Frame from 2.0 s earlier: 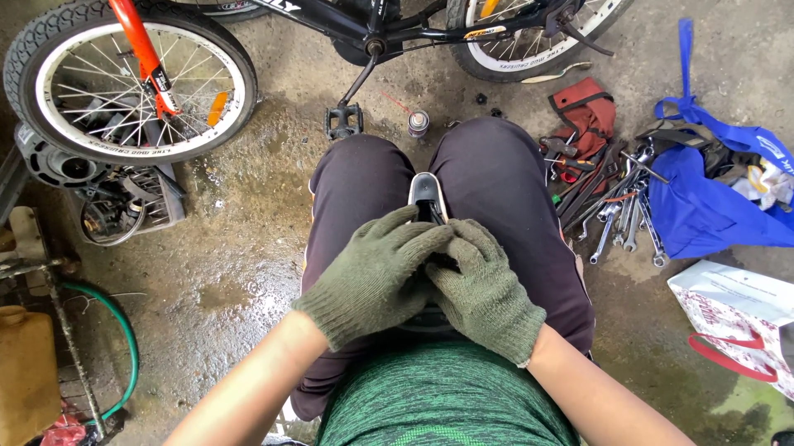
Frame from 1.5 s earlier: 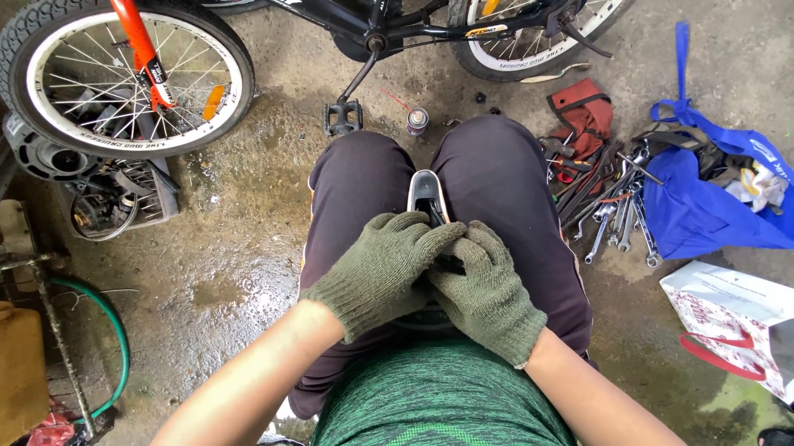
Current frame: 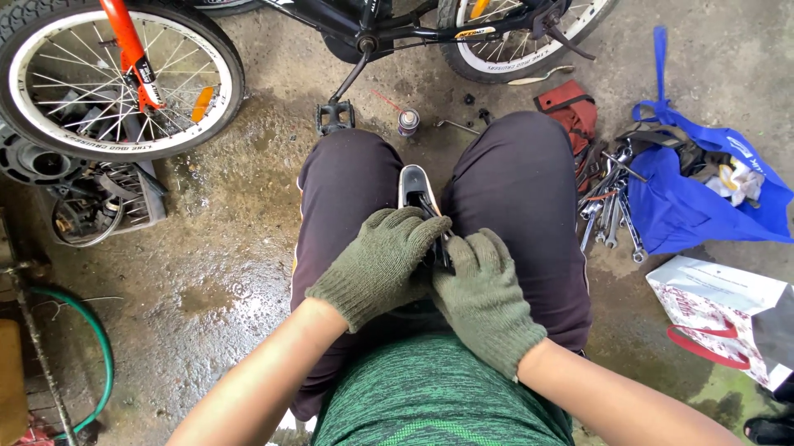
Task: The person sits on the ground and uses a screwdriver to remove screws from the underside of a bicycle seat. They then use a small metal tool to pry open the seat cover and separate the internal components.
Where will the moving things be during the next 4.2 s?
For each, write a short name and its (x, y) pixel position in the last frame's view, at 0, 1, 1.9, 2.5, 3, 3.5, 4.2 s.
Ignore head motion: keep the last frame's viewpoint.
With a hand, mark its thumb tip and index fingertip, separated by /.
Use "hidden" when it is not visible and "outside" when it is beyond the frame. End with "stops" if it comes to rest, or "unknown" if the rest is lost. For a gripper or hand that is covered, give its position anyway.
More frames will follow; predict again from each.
left hand: (423, 283)/(447, 222) (432, 277)/(451, 214) (429, 276)/(441, 213) (428, 276)/(437, 218) (424, 268)/(438, 205) (417, 281)/(438, 206) (435, 283)/(445, 211)
right hand: (434, 282)/(449, 277) (423, 283)/(439, 278) (457, 249)/(455, 244) (434, 254)/(441, 245) (429, 247)/(424, 231) (434, 248)/(438, 236) (428, 273)/(437, 259)

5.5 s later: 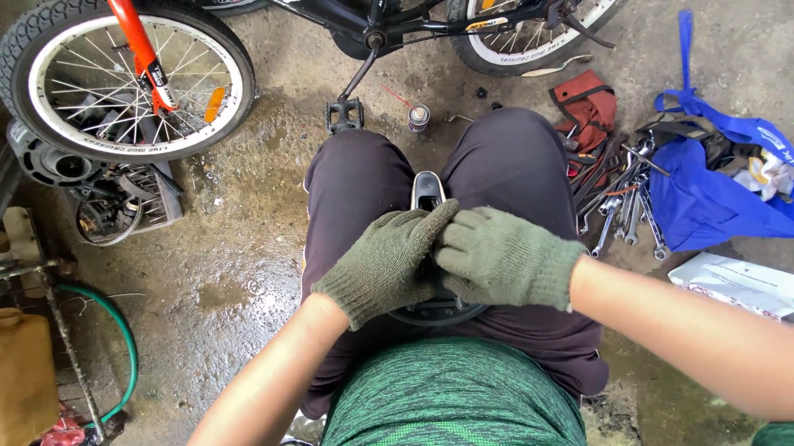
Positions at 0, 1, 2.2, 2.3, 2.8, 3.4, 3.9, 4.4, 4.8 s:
left hand: (440, 294)/(456, 217) (449, 283)/(457, 215) (431, 281)/(455, 209) (423, 293)/(450, 206) (432, 260)/(430, 214) (416, 266)/(432, 235) (430, 285)/(436, 244) (427, 278)/(428, 247) (433, 281)/(437, 247)
right hand: (441, 279)/(444, 256) (443, 268)/(445, 263) (440, 269)/(451, 268) (443, 266)/(454, 267) (442, 262)/(447, 255) (433, 263)/(438, 250) (438, 271)/(441, 256) (449, 273)/(443, 248) (444, 282)/(442, 232)

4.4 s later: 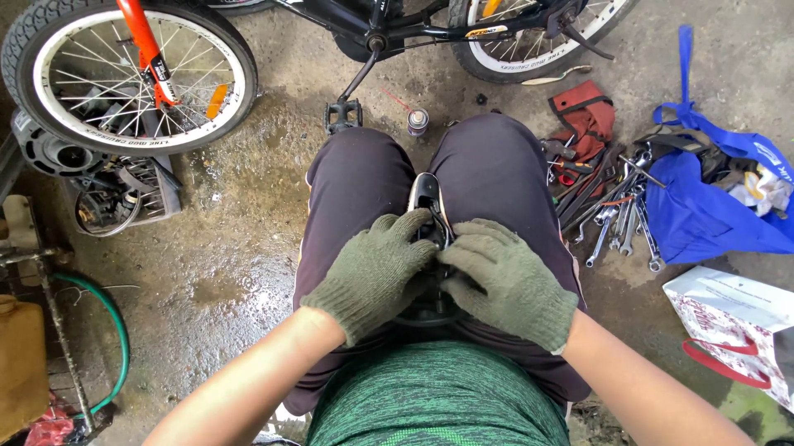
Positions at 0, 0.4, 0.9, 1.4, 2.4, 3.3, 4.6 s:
black bicycle saddle with white trim: (429, 255) (433, 256) (432, 258) (431, 255) (445, 213) (479, 204) (471, 214)
left hand: (424, 281)/(425, 251) (429, 285)/(434, 251) (430, 281)/(433, 253) (428, 277)/(431, 245) (437, 241)/(445, 208) (467, 244)/(479, 197) (460, 252)/(471, 213)
right hand: (445, 277)/(440, 252) (440, 286)/(440, 236) (444, 282)/(444, 229) (434, 266)/(439, 231) (453, 243)/(463, 189) (482, 248)/(500, 198) (478, 244)/(483, 210)

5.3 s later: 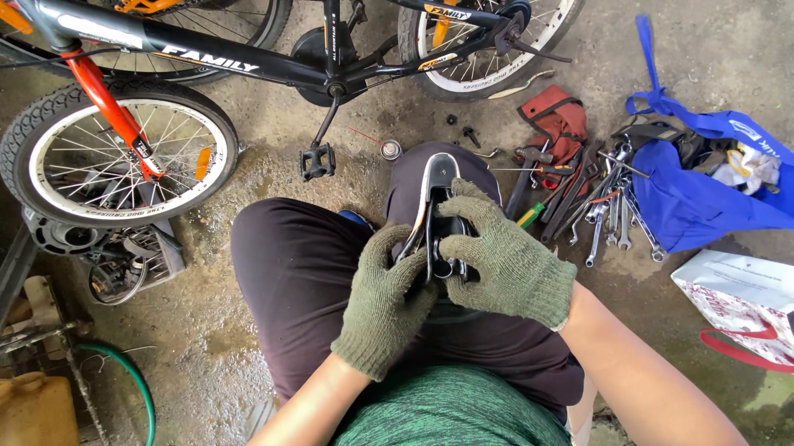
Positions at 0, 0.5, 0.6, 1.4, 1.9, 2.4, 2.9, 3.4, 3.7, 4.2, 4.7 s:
black bicycle saddle with white trim: (438, 243) (444, 243) (442, 243) (446, 244) (454, 243) (450, 243) (446, 242) (440, 241) (435, 242) (429, 241) (424, 244)
left hand: (430, 283)/(435, 250) (429, 279)/(440, 247) (430, 281)/(437, 247) (430, 275)/(439, 247) (435, 274)/(450, 248) (425, 270)/(426, 252) (427, 261)/(428, 253) (409, 238)/(415, 225) (404, 238)/(416, 221) (431, 282)/(429, 243) (425, 274)/(420, 233)
right hand: (445, 277)/(438, 243) (432, 273)/(443, 252) (435, 276)/(444, 252) (453, 274)/(445, 250) (444, 283)/(450, 219) (435, 278)/(443, 237) (428, 262)/(444, 227) (429, 267)/(432, 240) (431, 266)/(427, 245) (428, 261)/(436, 239) (427, 268)/(424, 245)

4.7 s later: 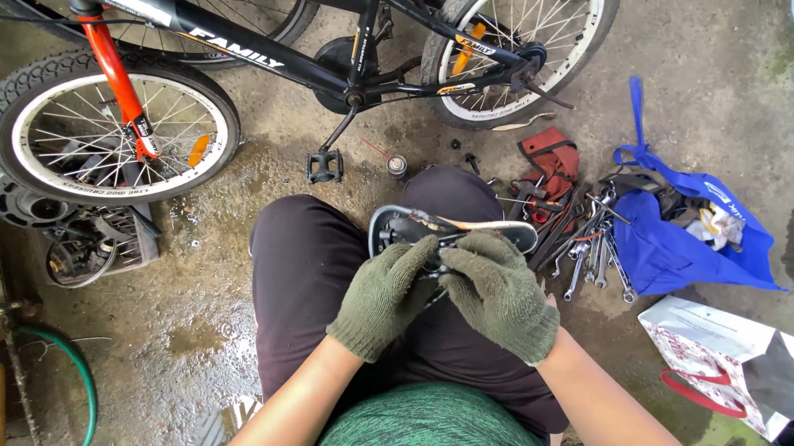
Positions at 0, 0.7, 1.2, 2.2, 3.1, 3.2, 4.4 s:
black bicycle saddle with white trim: (438, 248) (397, 245) (388, 261) (384, 272) (395, 276) stops
left hand: (435, 278)/(437, 237) (394, 285)/(391, 243) (379, 307)/(379, 259) (392, 308)/(390, 260) (406, 304)/(401, 262) (407, 304)/(401, 262) (395, 321)/(396, 293)
right hand: (438, 271)/(439, 249) (434, 268)/(443, 235) (455, 230)/(454, 214) (431, 284)/(424, 277) (431, 299)/(411, 270) (429, 297)/(410, 268) (434, 313)/(420, 297)

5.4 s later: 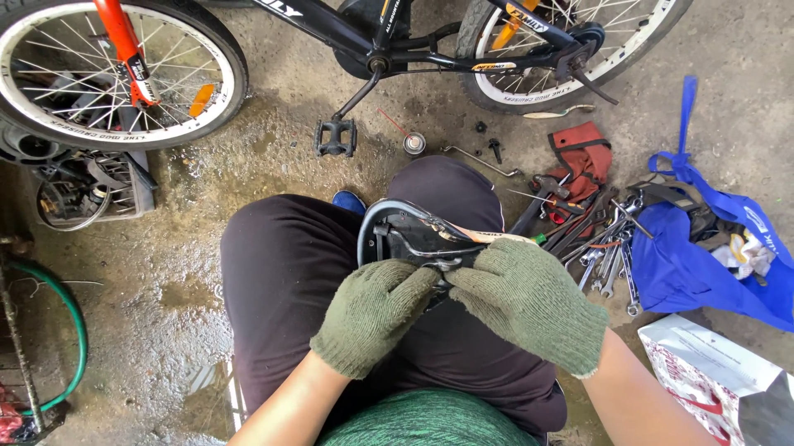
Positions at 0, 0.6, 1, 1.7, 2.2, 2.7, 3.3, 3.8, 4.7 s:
black bicycle saddle with white trim: (431, 255) (434, 251) (435, 249) (438, 241) stops
small round metal clamp washer: hidden hidden hidden (457, 262) (485, 236) (458, 235) (453, 231) (454, 230) hidden
left hand: (424, 299)/(434, 268) (435, 288)/(434, 269) (441, 288)/(438, 264) (433, 280)/(437, 255) (437, 278)/(438, 260) (437, 276)/(439, 263) (439, 272)/(439, 259) stops
right hand: (457, 297)/(452, 276) (444, 291)/(453, 282) (452, 285)/(452, 274) (477, 280)/(461, 264) (480, 250)/(488, 215) (472, 246)/(458, 224) (464, 242)/(454, 223) (475, 245)/(459, 226) (475, 250)/(454, 217)

